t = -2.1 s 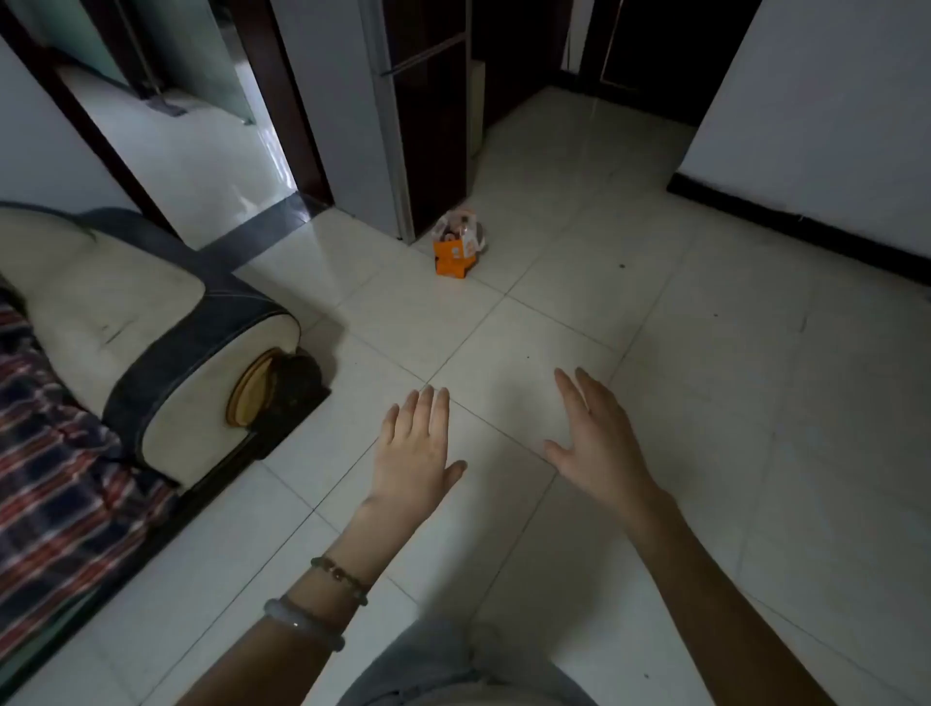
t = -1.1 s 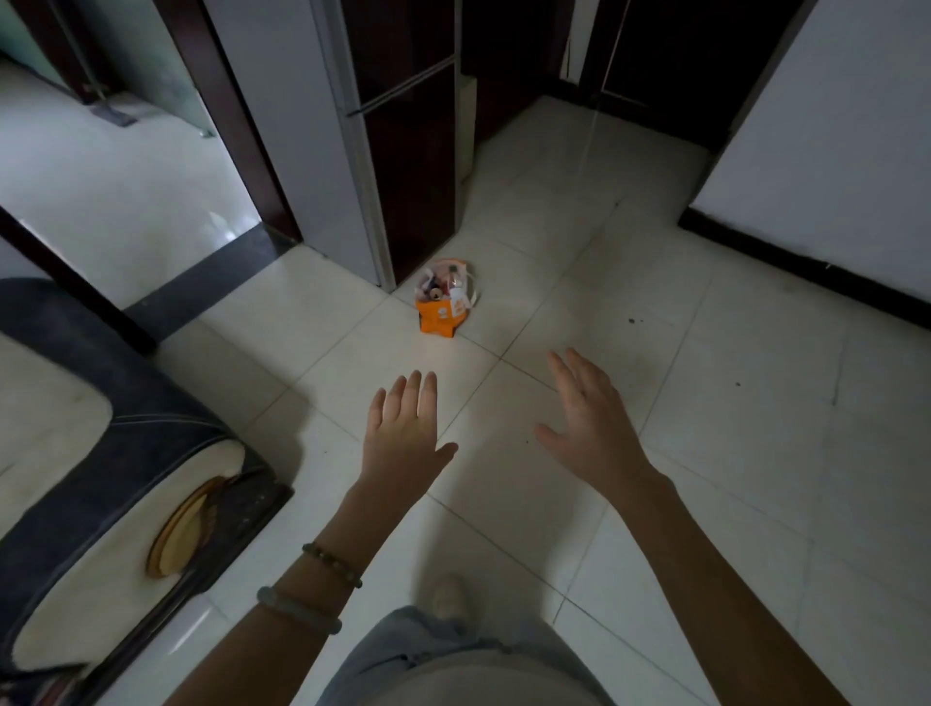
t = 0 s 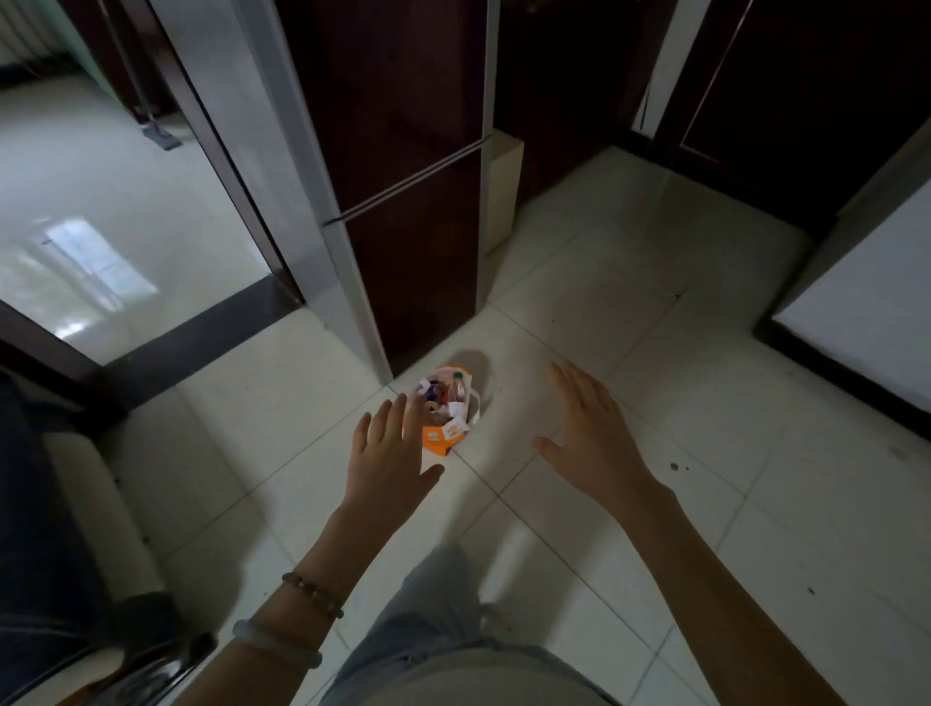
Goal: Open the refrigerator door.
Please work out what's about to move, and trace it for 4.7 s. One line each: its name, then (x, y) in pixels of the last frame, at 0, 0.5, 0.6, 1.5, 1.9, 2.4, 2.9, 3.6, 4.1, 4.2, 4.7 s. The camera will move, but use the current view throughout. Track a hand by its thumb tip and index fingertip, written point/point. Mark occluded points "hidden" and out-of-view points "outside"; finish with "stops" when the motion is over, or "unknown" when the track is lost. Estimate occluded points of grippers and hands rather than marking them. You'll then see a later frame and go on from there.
dark red upper refrigerator door: (387, 87) (387, 87) (387, 87) (387, 87) (387, 87) (387, 87) outside outside outside outside outside
left hand: (444, 464)/(414, 394) (442, 281)/(410, 231) (438, 257)/(407, 210) (357, 159)/(308, 123) (291, 41)/outside outside outside (386, 93)/outside (512, 82)/(475, 9) (533, 89)/(504, 14) (624, 95)/(604, 28)
right hand: (532, 432)/(553, 355) (508, 269)/(513, 209) (500, 245)/(504, 187) (411, 151)/(388, 95) (343, 34)/outside outside outside (374, 43)/outside (503, 71)/outside (536, 72)/outside (657, 83)/(654, 1)

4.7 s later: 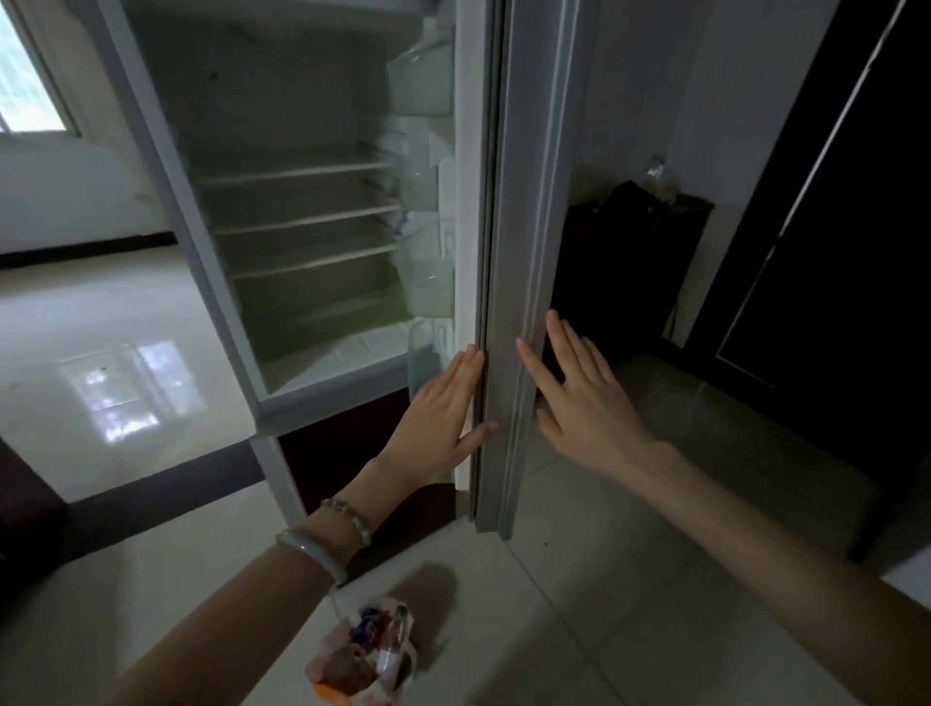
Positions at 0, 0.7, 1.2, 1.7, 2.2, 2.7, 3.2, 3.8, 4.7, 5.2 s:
dark red upper refrigerator door: (502, 262) (547, 228) (556, 232) (568, 222) (575, 215) stops
left hand: (497, 419)/(476, 349) (579, 400)/(591, 339) (549, 394)/(560, 347) (548, 408)/(536, 396) (559, 412)/(560, 377) (577, 403)/(574, 368) (584, 399)/(580, 364) (590, 393)/(586, 358) (567, 383)/(556, 336) (452, 422)/(421, 369)
right hand: (541, 410)/(525, 335) (608, 395)/(595, 322) (641, 376)/(636, 315) (672, 351)/(668, 297) (678, 332)/(680, 284) (679, 328)/(682, 278) (672, 333)/(686, 283) (679, 345)/(693, 297) (614, 363)/(614, 313) (479, 407)/(459, 360)

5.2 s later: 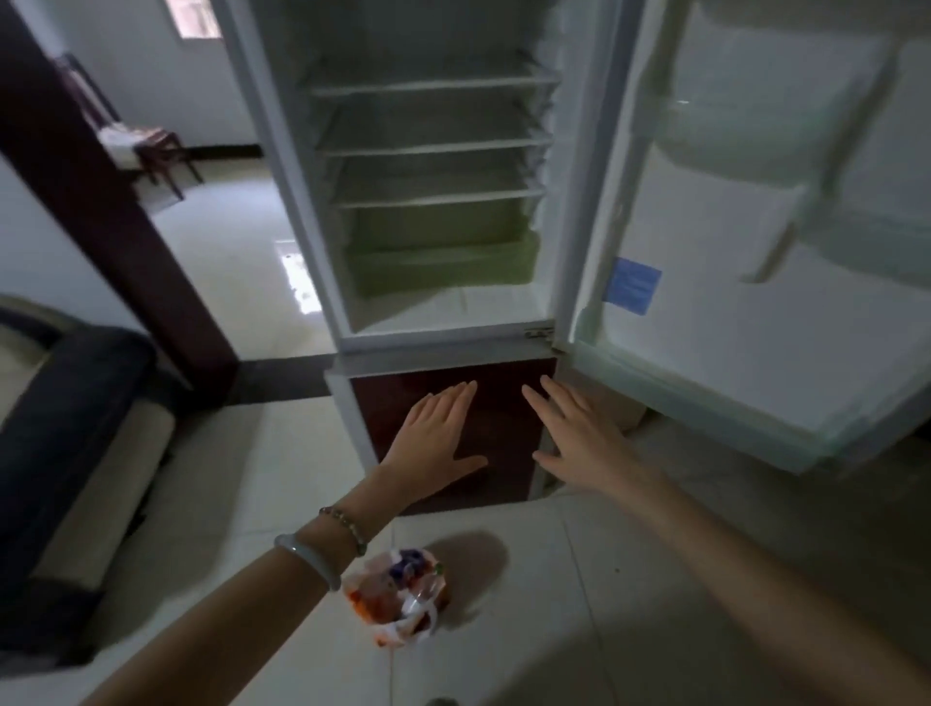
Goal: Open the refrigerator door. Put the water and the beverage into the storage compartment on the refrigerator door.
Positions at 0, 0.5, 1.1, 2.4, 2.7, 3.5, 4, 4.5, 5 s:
green-capped water bottle: (417, 597) (417, 597) (417, 597) (404, 581) (395, 571) (447, 541) (443, 530) (470, 425) (634, 320)
blue Pepsi can: (407, 568) (407, 568) (407, 568) (407, 568) (410, 566) (418, 562) (389, 566) (390, 462) (523, 345)
left hand: (489, 453)/(472, 374) (370, 537)/(349, 476) (381, 614)/(361, 570) (408, 589)/(401, 562) (402, 570)/(390, 546) (416, 568)/(410, 552) (394, 578)/(378, 558) (395, 479)/(381, 463) (520, 374)/(515, 334)
right hand: (530, 448)/(525, 378) (419, 523)/(408, 466) (428, 565)/(414, 533) (426, 583)/(415, 558) (404, 596)/(395, 565) (441, 569)/(448, 542) (434, 562)/(442, 532) (450, 468)/(465, 428) (597, 363)/(632, 313)

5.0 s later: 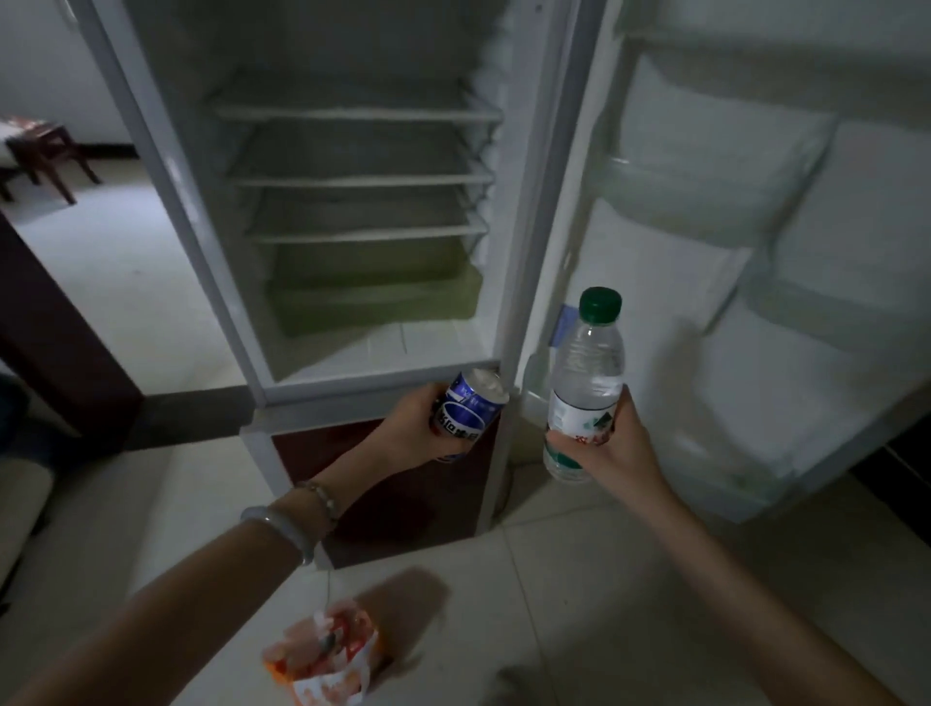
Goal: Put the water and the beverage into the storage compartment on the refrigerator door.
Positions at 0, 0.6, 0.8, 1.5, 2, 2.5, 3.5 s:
green-capped water bottle: (585, 390) (576, 340) (560, 348) (562, 352) (574, 331) stops
blue Pepsi can: (467, 412) (517, 364) (503, 372) (517, 367) (607, 359) (802, 220) (830, 233)
left hand: (465, 448)/(459, 402) (527, 394)/(507, 351) (516, 400)/(494, 357) (529, 398)/(509, 351) (611, 397)/(602, 344) (634, 392)/(633, 329) (606, 384)/(604, 333)
right hand: (549, 441)/(583, 384) (553, 375)/(572, 338) (542, 381)/(555, 352) (554, 373)/(577, 343) (603, 369)/(633, 321) (797, 230)/(863, 169) (800, 234)/(888, 164)

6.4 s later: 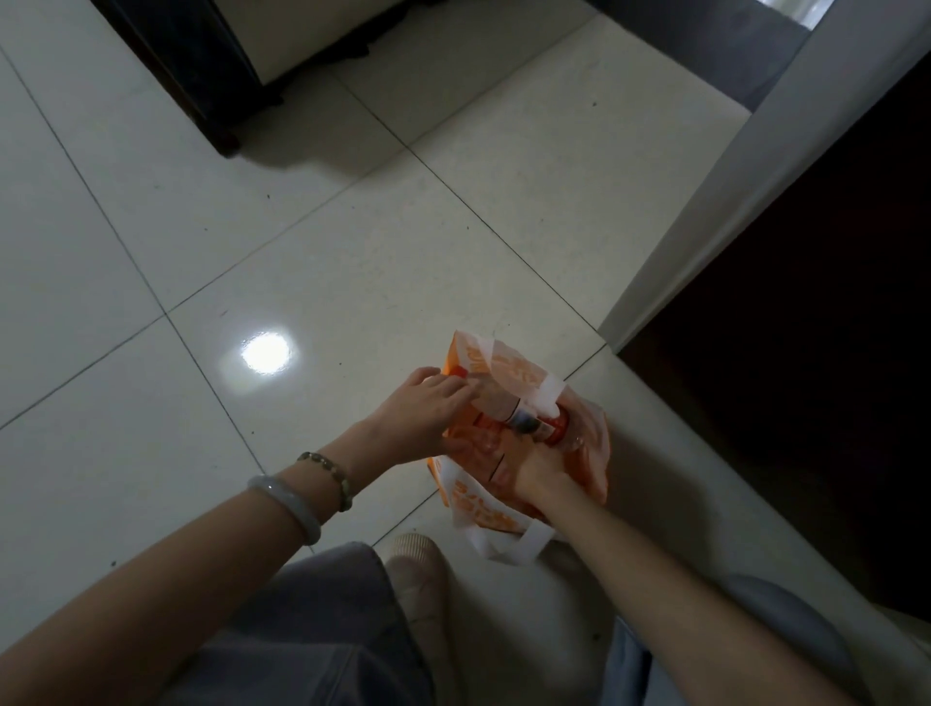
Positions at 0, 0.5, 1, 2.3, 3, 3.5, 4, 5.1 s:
red-capped water bottle: hidden (532, 413) (614, 429) hidden hidden hidden hidden hidden
red-capped water bottle: hidden (478, 399) (511, 408) hidden hidden hidden hidden hidden
left hand: (469, 440)/(485, 383) (461, 424)/(463, 361) (483, 391)/(484, 370) unknown

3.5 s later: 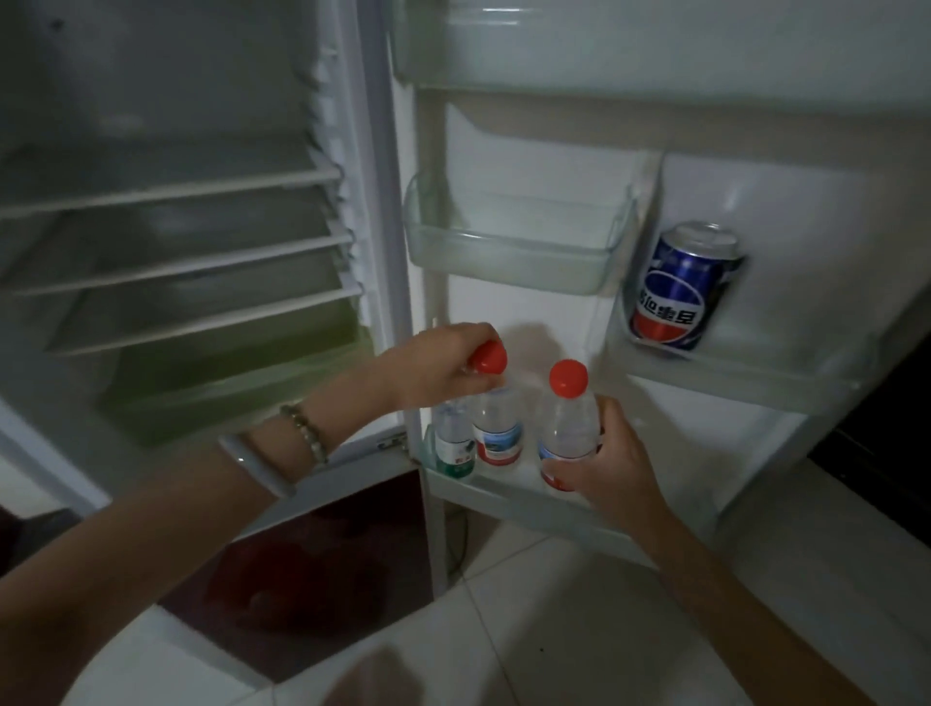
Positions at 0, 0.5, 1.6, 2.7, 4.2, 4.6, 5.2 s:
red-capped water bottle: (567, 429) (552, 442) (546, 446) hidden hidden hidden hidden
red-capped water bottle: (495, 408) (505, 438) (501, 433) hidden hidden hidden hidden
left hand: (501, 382)/(495, 356) (522, 410)/(510, 391) (442, 512)/(446, 451) outside unknown
right hand: (540, 463)/(574, 409) (526, 466)/(557, 423) (506, 519)/(515, 481) outside outside outside outside

